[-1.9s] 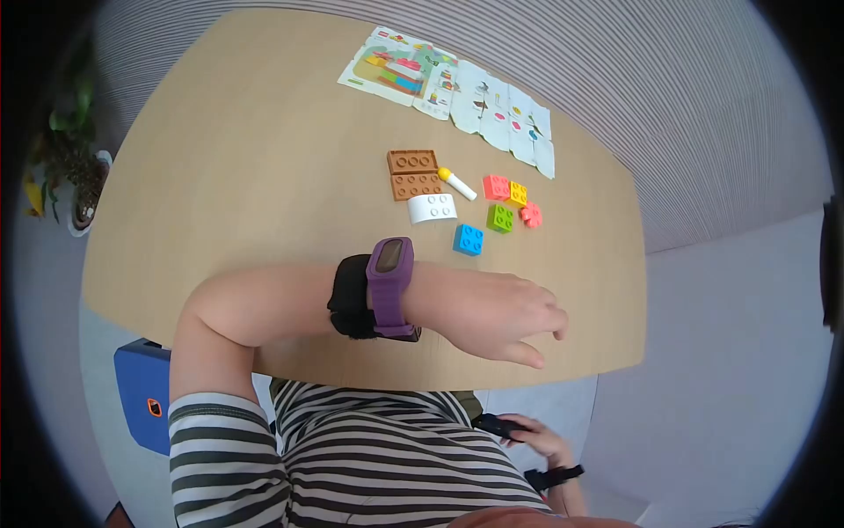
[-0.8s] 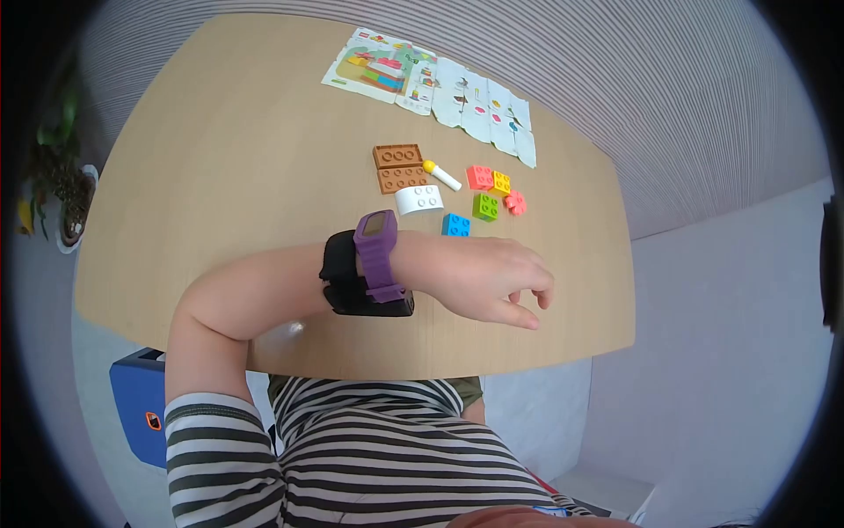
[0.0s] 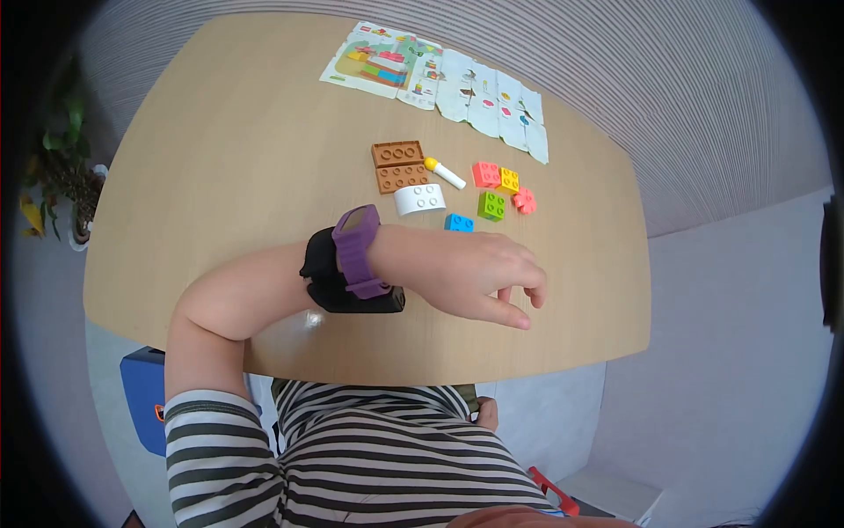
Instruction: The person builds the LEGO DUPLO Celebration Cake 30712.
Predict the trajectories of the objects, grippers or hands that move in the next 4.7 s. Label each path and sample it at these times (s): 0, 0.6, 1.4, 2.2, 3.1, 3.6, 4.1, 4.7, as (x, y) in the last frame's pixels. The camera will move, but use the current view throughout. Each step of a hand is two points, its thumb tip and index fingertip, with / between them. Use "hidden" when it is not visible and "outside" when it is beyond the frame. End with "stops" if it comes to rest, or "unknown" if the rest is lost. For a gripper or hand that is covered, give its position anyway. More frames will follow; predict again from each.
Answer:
left hand: (523, 328)/(529, 307) (514, 308)/(519, 287) (417, 34)/(412, 17) (427, 33)/(421, 1) (444, 31)/outside (447, 40)/(444, 1) (447, 44)/(436, 2) (445, 61)/(432, 21)
right hand: (468, 413)/(475, 401) (467, 420)/(471, 417) (511, 73)/(530, 50) (520, 73)/(520, 49) (513, 66)/(512, 39) (526, 69)/(523, 37) (523, 74)/(524, 39) (499, 87)/(523, 54)

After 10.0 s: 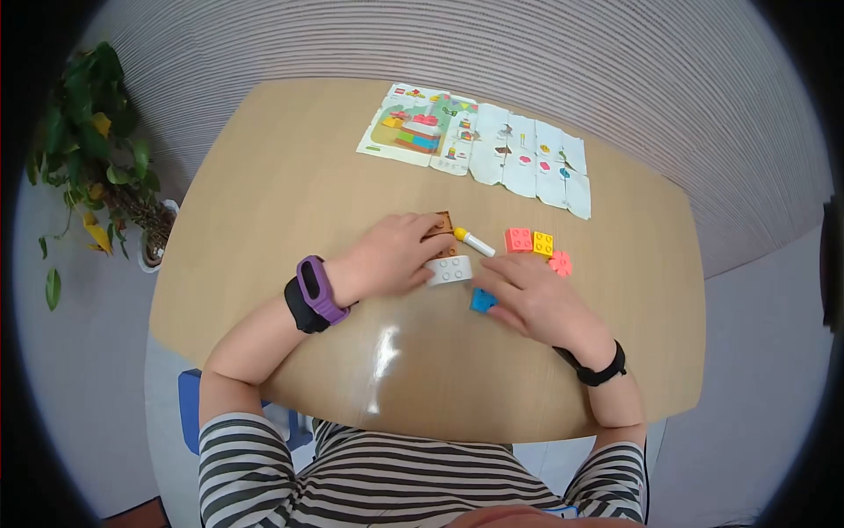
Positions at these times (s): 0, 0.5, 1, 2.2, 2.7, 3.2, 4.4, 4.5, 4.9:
brown 2x4 DUPLO plate: (438, 247) hidden hidden (441, 286) (434, 272) (434, 291) (441, 276) stops
white rounded DUPLO brick: (450, 269) (461, 269) (463, 272) (478, 278) (474, 272) (486, 262) stops
left hand: (430, 273)/(447, 243) (427, 268)/(445, 249) (432, 274)/(439, 253) (429, 304)/(432, 273) (423, 290)/(425, 257) (422, 307)/(429, 273) (421, 295)/(426, 260) stops
right hand: (495, 311)/(482, 282) (490, 313)/(474, 283) (498, 311)/(483, 281) (491, 293)/(487, 274) (477, 292)/(492, 267) (514, 270)/(510, 254) (519, 273)/(523, 265) (521, 287)/(524, 276) (519, 290)/(518, 289)

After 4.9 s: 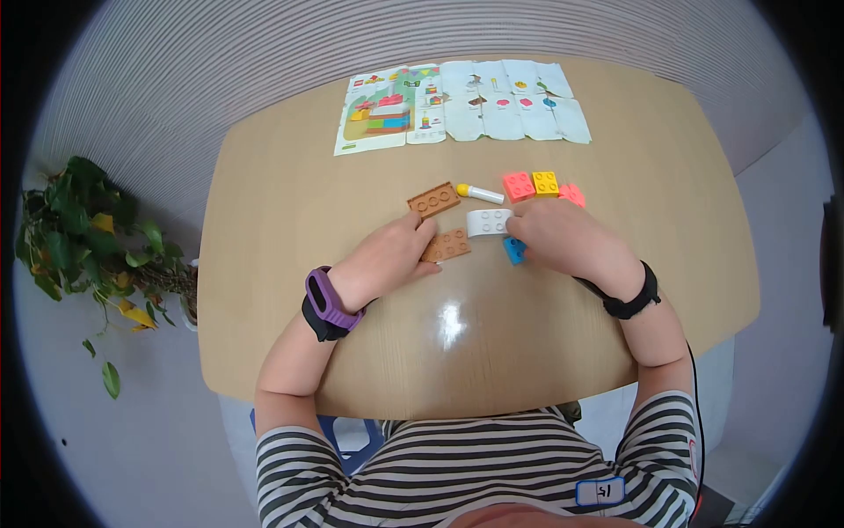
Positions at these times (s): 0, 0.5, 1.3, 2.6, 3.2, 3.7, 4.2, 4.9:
brown 2x4 DUPLO plate: (446, 246) (451, 268) hidden (422, 267) (439, 265) (455, 264) (453, 262) (455, 270)
lime green 2x2 DUPLO brick: hidden hidden (525, 218) (402, 266) (413, 267) (430, 265) stops
blue 2x2 DUPLO brick: (514, 249) (514, 249) (514, 249) (514, 249) (514, 249) (505, 240) (497, 257) (464, 253)
left hand: (432, 268)/(428, 236) (441, 285)/(437, 252) unknown
right hand: (531, 239)/(530, 238) (531, 230)/(530, 226) (554, 223)/(533, 205) (451, 273)/(445, 252) (449, 272)/(442, 252) (526, 244)/(511, 230) (510, 252)/(504, 248) (480, 261)/(477, 247)

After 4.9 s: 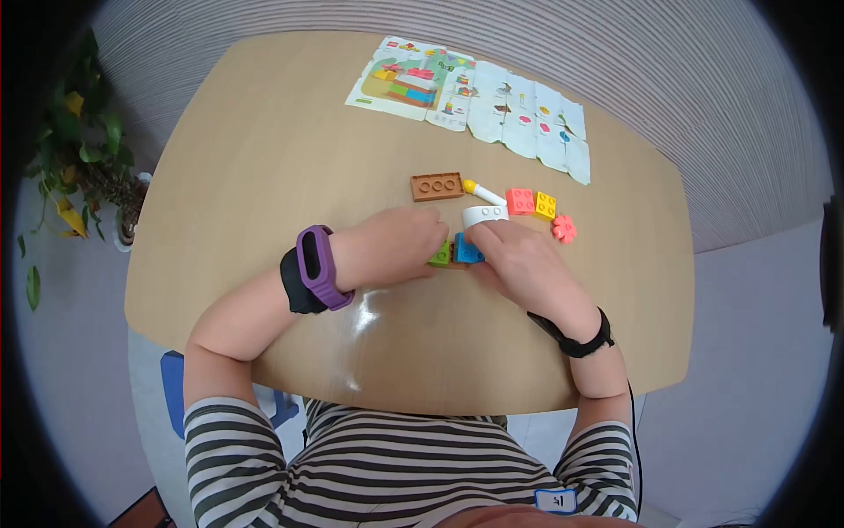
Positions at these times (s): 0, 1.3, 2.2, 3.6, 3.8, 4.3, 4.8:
brown 2x4 DUPLO plate: (437, 186) (437, 186) (437, 186) (457, 190) (456, 215) (456, 235) (451, 252)
left hand: (426, 272)/(421, 243) (446, 269)/(435, 245) (438, 262)/(430, 238) (445, 201)/(437, 188) (468, 223)/(458, 229) (458, 250)/(462, 215) (439, 255)/(436, 239)
right hand: (479, 261)/(483, 246) (471, 271)/(472, 250) (565, 208)/(562, 191) (499, 225)/(489, 184) (485, 246)/(470, 204) (475, 258)/(472, 216) (461, 275)/(459, 236)

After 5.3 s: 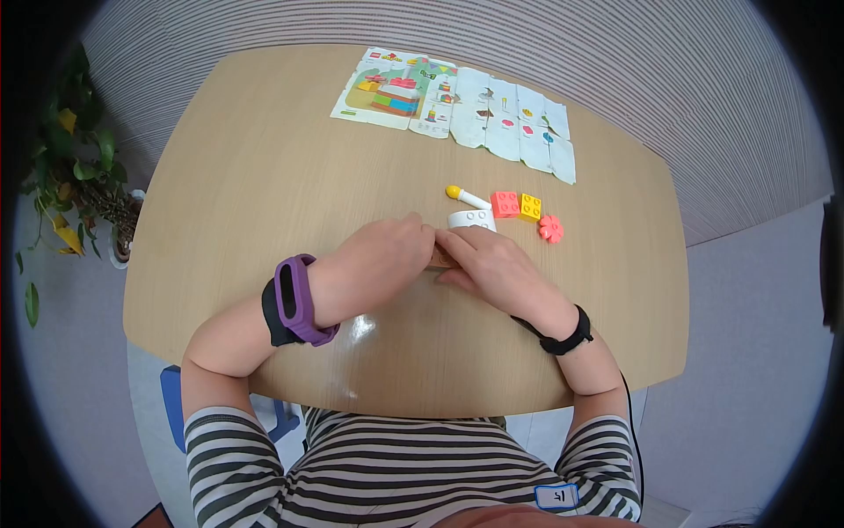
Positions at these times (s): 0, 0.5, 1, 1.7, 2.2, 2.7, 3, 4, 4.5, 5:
brown 2x4 DUPLO plate: (437, 256) (435, 254) (435, 255) (434, 239) (439, 243) (439, 244) (443, 239) (441, 240) (440, 243) hidden
white rounded DUPLO brick: (471, 220) (471, 220) (471, 220) (471, 220) (471, 220) (472, 222) (474, 221) (471, 223) (460, 221) (440, 240)
left hand: (408, 258)/(410, 248) (409, 253)/(412, 244) (414, 254)/(414, 249) (405, 251)/(408, 230) (419, 262)/(428, 234) (418, 260)/(428, 233) (422, 259)/(434, 227) (422, 260)/(435, 226) (429, 260)/(428, 210) (420, 260)/(422, 230)
right hand: (447, 279)/(438, 239) (447, 280)/(440, 237) (447, 276)/(453, 256) (466, 268)/(465, 232) (497, 248)/(498, 215) (505, 241)/(509, 225) (506, 241)/(509, 224) (491, 244)/(485, 218) (487, 243)/(484, 214) (460, 262)/(450, 229)

